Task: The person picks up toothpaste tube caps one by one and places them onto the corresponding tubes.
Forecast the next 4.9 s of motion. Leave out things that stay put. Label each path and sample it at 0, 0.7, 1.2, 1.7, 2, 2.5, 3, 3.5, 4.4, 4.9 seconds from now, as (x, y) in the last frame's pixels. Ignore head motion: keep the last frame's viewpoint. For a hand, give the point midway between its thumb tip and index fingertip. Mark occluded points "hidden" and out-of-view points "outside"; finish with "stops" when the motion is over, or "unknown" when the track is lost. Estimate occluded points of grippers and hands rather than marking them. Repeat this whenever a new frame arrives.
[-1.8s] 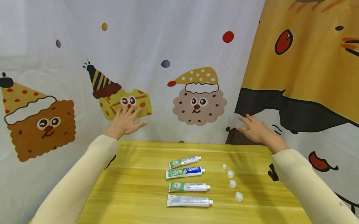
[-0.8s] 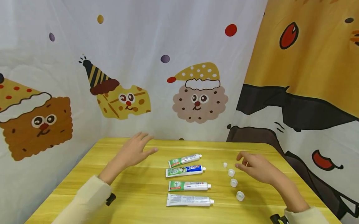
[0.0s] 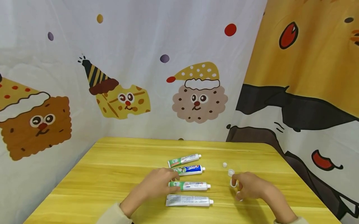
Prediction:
silver-white toothpaste tube: (189, 201) (189, 201) (191, 201) (191, 201) (192, 199) (194, 191) (195, 186) (194, 185) stops
white toothpaste cap: (240, 197) (239, 197) (239, 198) (236, 192) (232, 187) (225, 180) (220, 173) (217, 176) (214, 176) (214, 175)
left hand: (181, 187) (191, 204) (190, 206) (187, 206) (189, 203) (194, 196) (195, 190) (195, 188) stops
right hand: (235, 194) (234, 196) (235, 198) (235, 196) (231, 191) (222, 182) (221, 174) (218, 177) (216, 175) (215, 173)

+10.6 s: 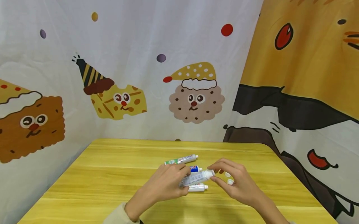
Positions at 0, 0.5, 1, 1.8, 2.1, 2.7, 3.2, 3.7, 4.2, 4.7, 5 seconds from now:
silver-white toothpaste tube: (190, 180) (190, 180) (190, 180) (190, 180) (190, 180) (190, 180) (189, 179) (189, 180) (190, 181) (191, 198) (190, 204)
white toothpaste cap: (210, 174) (210, 174) (210, 175) (211, 175) (211, 176) (210, 174) (210, 173) (210, 174) (210, 176) (209, 196) (208, 204)
left hand: (189, 184) (189, 184) (189, 184) (189, 184) (189, 184) (189, 183) (188, 183) (190, 184) (191, 185) (186, 201) (185, 208)
right hand: (210, 175) (210, 177) (210, 177) (210, 176) (211, 177) (210, 175) (209, 175) (210, 176) (213, 171) (217, 167) (217, 168)

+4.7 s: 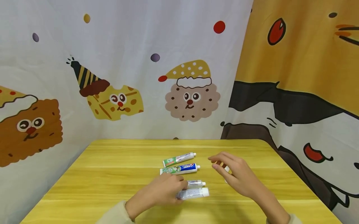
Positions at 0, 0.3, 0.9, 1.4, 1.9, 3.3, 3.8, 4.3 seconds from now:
silver-white toothpaste tube: (187, 195) (186, 201) (182, 202) stops
white toothpaste cap: (205, 192) (205, 201) stops
large green-and-white toothpaste tube: (191, 184) (191, 184) (191, 184) (191, 184) (186, 185) (188, 175) (189, 169) (187, 166)
white toothpaste cap: (226, 179) (226, 179) (226, 179) (226, 179) (227, 179) (225, 168) (216, 153) (210, 157)
left hand: (183, 198) (183, 205) (187, 200) (188, 184) (186, 186) (188, 179) (191, 173) (188, 171)
right hand: (211, 164) (212, 165) (214, 165) (222, 172) (224, 181) (224, 171) (216, 156) (212, 158)

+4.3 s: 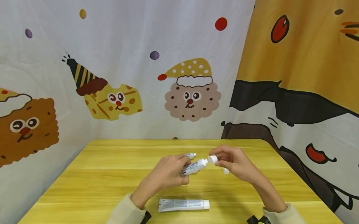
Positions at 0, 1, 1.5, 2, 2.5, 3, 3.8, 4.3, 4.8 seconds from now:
right hand: (213, 160) (210, 165) (210, 161) (209, 166) (207, 167) (206, 166) (206, 165) stops

